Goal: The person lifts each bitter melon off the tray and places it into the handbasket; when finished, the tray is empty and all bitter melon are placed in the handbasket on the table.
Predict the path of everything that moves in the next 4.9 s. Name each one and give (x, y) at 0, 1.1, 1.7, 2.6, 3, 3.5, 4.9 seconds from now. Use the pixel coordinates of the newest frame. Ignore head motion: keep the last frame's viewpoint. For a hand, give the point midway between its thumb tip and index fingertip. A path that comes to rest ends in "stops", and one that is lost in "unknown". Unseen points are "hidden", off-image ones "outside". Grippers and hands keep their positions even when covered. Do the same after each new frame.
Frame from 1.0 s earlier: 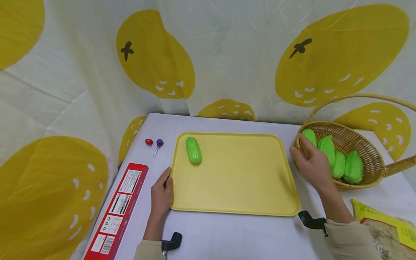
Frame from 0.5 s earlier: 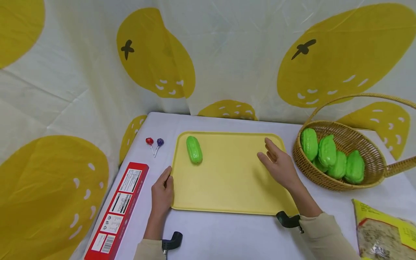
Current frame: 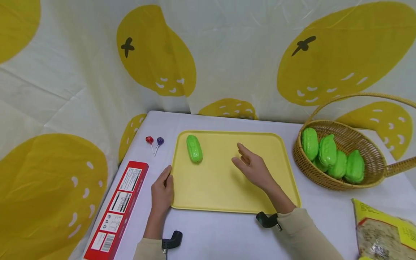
green toy bitter melon: (194, 149) (194, 149) (194, 149) (194, 148) (193, 148) (195, 148) (216, 140)
right hand: (240, 151) (211, 155) (202, 150) (199, 150) (199, 150) (200, 151) (223, 146)

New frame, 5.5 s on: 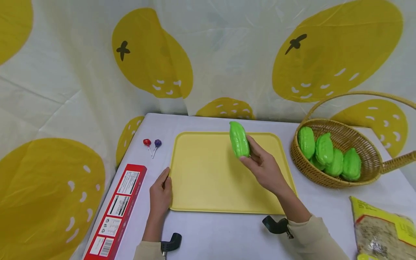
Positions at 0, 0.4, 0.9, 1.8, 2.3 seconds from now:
green toy bitter melon: (239, 139) (263, 138) (295, 137) (344, 143) (345, 149)
right hand: (248, 145) (273, 145) (304, 145) (352, 149) (353, 152)

